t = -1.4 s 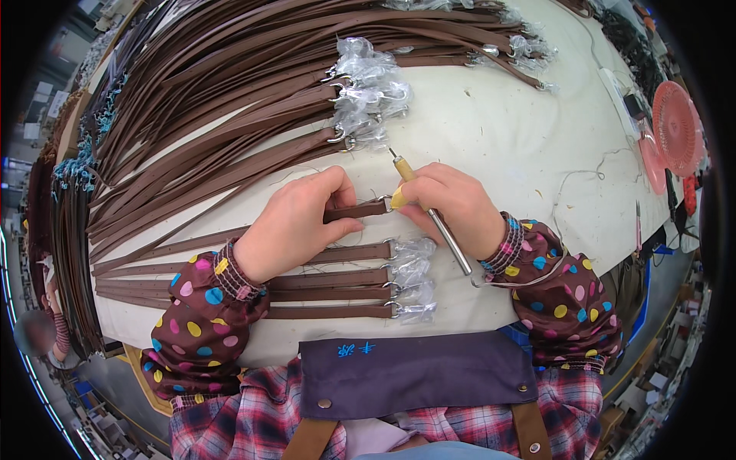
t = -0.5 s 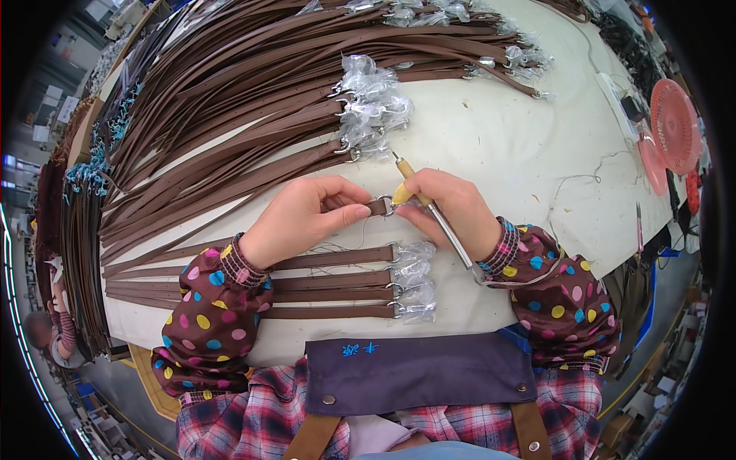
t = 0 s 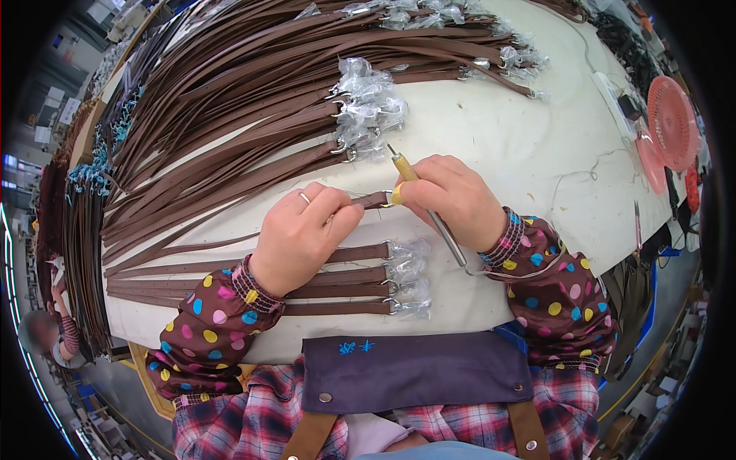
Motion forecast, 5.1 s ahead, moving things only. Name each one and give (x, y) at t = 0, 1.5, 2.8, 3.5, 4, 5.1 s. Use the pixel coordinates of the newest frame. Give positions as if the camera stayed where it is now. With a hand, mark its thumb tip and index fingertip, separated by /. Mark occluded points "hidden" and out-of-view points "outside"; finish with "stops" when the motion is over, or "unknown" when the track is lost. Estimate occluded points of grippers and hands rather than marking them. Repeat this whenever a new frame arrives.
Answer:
soldering iron with metal handle: (431, 212) (439, 181) (443, 176) (440, 176) (438, 177) (431, 219)
brown strap with metal clasp: (366, 201) (369, 214) (368, 216) (369, 215) (367, 215) (361, 206)
left hand: (342, 220)/(350, 211) (364, 218)/(356, 214) (363, 214)/(357, 202) (367, 205)/(354, 205) unknown
right hand: (412, 202)/(404, 195) (382, 208)/(402, 194) (384, 200)/(405, 188) (381, 200)/(403, 188) (381, 201)/(403, 187) (412, 209)/(402, 201)

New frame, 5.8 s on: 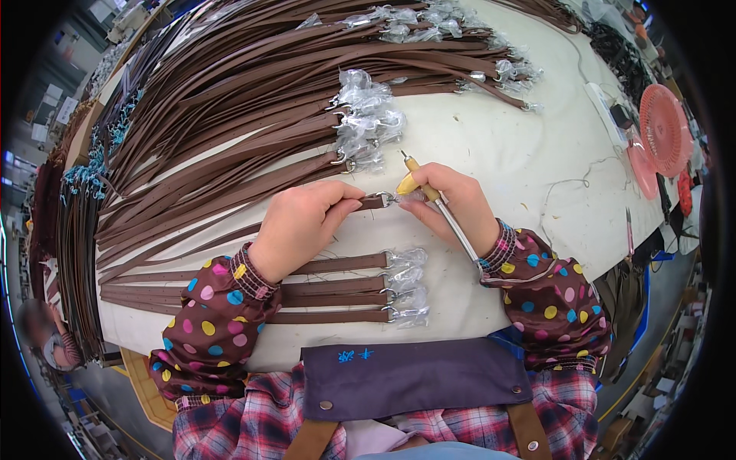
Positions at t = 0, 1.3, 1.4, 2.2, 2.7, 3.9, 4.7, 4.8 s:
soldering iron with metal handle: (443, 208) (446, 225) (446, 225) (451, 206) (440, 213) (427, 183) stops
brown strap with metal clasp: (366, 202) (343, 253) stops
brown strap with metal clasp: hidden (324, 163) (325, 163) (349, 199) (358, 217) (363, 220) stops
left hand: (354, 207)/(357, 193) (312, 175)/(308, 161) (313, 173)/(308, 160) (328, 212)/(333, 204) (366, 230)/(356, 208) (360, 210)/(348, 214) stops
right hand: (405, 203)/(408, 186) (406, 216)/(406, 202) (406, 215)/(407, 202) (410, 205)/(415, 183) (408, 203)/(400, 176) (373, 210)/(390, 196) (376, 212)/(391, 196) unknown

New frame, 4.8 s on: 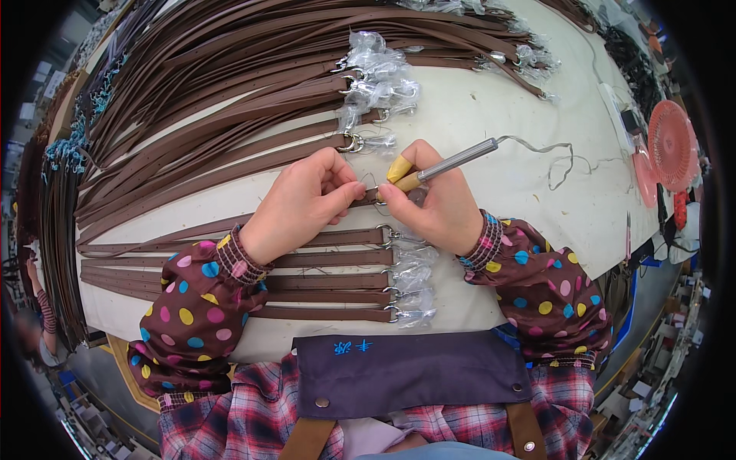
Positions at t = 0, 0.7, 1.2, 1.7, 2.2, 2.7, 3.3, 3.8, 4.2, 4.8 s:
soldering iron with metal handle: (443, 166) (443, 166) (441, 166) (439, 167) (438, 168) (441, 162) (437, 163) (434, 210) (431, 208) (446, 174)
left hand: (363, 187)/(348, 190) (362, 187)/(349, 191) (362, 187)/(350, 190) (361, 189)/(349, 190) (362, 186)/(351, 189) (359, 183)/(344, 186) (360, 183)/(343, 186) (336, 189)/(321, 170) (350, 205)/(338, 190) (358, 219)/(352, 205)

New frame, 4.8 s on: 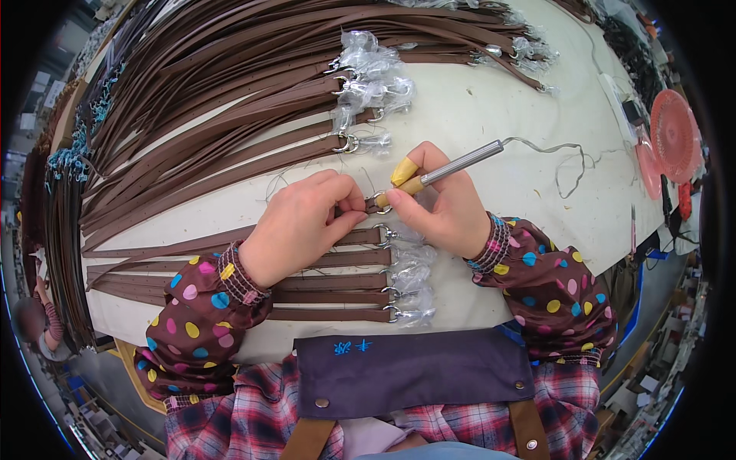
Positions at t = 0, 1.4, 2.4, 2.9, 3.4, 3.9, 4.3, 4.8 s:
soldering iron with metal handle: (444, 171) (440, 175) (440, 170) (438, 171) (449, 168) (461, 173) (423, 187) (426, 189)
brown strap with metal clasp: (369, 205) (367, 206) (364, 208) (362, 208) (369, 225) (348, 236) stops
brown strap with metal clasp: (315, 147) (315, 147) (315, 147) (315, 147) (315, 147) (321, 153) (357, 177) (358, 167)
brown strap with metal clasp: hidden hidden hidden hidden hidden (323, 155) (345, 207) (361, 178)
left hand: (358, 219)/(352, 205) (353, 210)/(344, 205) (357, 192)/(344, 191) (357, 190)/(345, 191) (361, 227)/(354, 206) (310, 160)/(304, 146) (339, 190)/(335, 182) (342, 191)/(339, 182)
right hand: (388, 195)/(397, 177) (384, 201)/(398, 182) (384, 193)/(398, 176) (383, 192)/(398, 175) (394, 181)/(406, 167) (403, 171)/(408, 152) (387, 196)/(387, 156) (409, 178)/(395, 155)

